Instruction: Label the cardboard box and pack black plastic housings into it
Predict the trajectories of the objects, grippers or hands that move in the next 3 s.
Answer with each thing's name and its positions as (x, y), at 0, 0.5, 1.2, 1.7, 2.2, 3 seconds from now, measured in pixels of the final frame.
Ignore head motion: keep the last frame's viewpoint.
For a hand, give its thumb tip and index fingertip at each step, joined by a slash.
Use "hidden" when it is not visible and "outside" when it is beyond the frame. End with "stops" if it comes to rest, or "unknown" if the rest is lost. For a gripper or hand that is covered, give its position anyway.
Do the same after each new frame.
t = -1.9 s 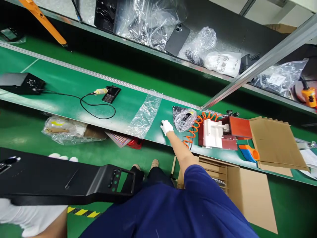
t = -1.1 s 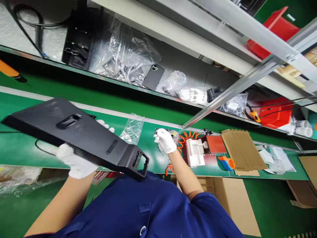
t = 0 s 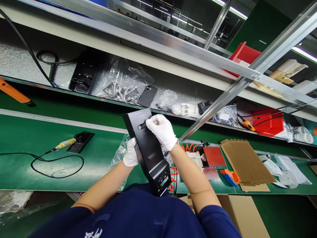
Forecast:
long black plastic housing: (149, 151) (155, 152) (155, 151) (152, 145) (197, 186) (205, 206)
left hand: (134, 137)/(143, 131) (139, 136)/(147, 131) (139, 138)/(149, 130) (140, 128)/(159, 124) (181, 182)/(182, 175) (135, 195)/(134, 177)
right hand: (146, 121)/(151, 125) (148, 121)/(150, 114) (145, 122)/(148, 113) (164, 170)/(165, 151) (202, 218)/(203, 203) (218, 236)/(211, 212)

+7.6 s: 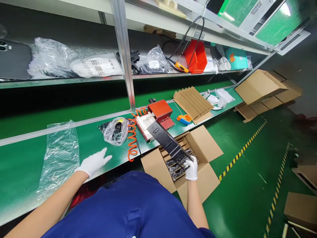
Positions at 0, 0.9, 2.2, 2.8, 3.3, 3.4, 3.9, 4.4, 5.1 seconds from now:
long black plastic housing: (170, 145) hidden outside hidden outside outside outside outside outside
left hand: (111, 153)/(107, 150) outside outside outside outside outside outside outside outside
right hand: (188, 157)/(190, 156) outside outside outside outside outside outside/(10, 119) outside/(2, 118) outside

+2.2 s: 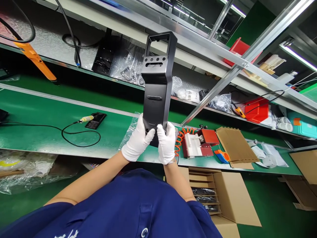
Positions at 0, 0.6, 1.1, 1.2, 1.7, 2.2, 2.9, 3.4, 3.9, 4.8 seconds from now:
long black plastic housing: (158, 89) (150, 89) (154, 92) (154, 90) (160, 90) (161, 89) (142, 103) (143, 105) (148, 120) (157, 131)
left hand: (156, 129)/(148, 112) (146, 120)/(144, 117) (152, 118)/(148, 115) (152, 119)/(150, 112) (162, 124)/(154, 107) (160, 124)/(153, 108) (133, 98)/(146, 105) unknown
right hand: (158, 125)/(162, 123) (154, 125)/(156, 118) (162, 122)/(160, 117) (164, 122)/(163, 116) (165, 123)/(169, 116) (166, 123)/(170, 115) (149, 144)/(148, 124) (157, 149)/(158, 138) (160, 154)/(160, 149) (158, 123)/(161, 130)

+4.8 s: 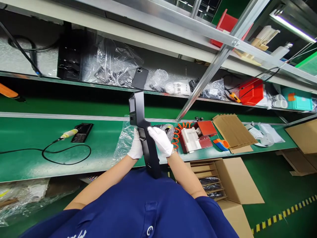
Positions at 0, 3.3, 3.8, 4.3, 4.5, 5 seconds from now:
long black plastic housing: (146, 136) (170, 139) (166, 145) (150, 146) (140, 150) (159, 156)
left hand: (136, 128)/(147, 128) (133, 139)/(132, 135) (113, 127)/(127, 140) (113, 143)/(114, 134) (110, 145)/(113, 141) (119, 166)/(121, 163)
right hand: (144, 129)/(150, 136) (207, 141)/(203, 138) (202, 146)/(205, 147) (182, 143)/(184, 138) (175, 147)/(169, 150) (180, 168)/(185, 179)

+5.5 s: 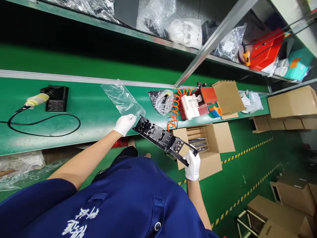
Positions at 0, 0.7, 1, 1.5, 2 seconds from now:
long black plastic housing: (164, 139) (174, 150) (177, 151) (177, 150) (173, 149)
clear plastic sleeve bag: (123, 100) (150, 135) (156, 144) (160, 148) (168, 153)
left hand: (135, 118)/(134, 122) (154, 134)/(150, 137) (158, 136)/(154, 140) (159, 137)/(156, 141) (166, 147)/(161, 150)
right hand: (190, 150)/(190, 149) (194, 162)/(194, 158) (197, 163)/(197, 161) (198, 163)/(198, 160) (196, 161)/(195, 157)

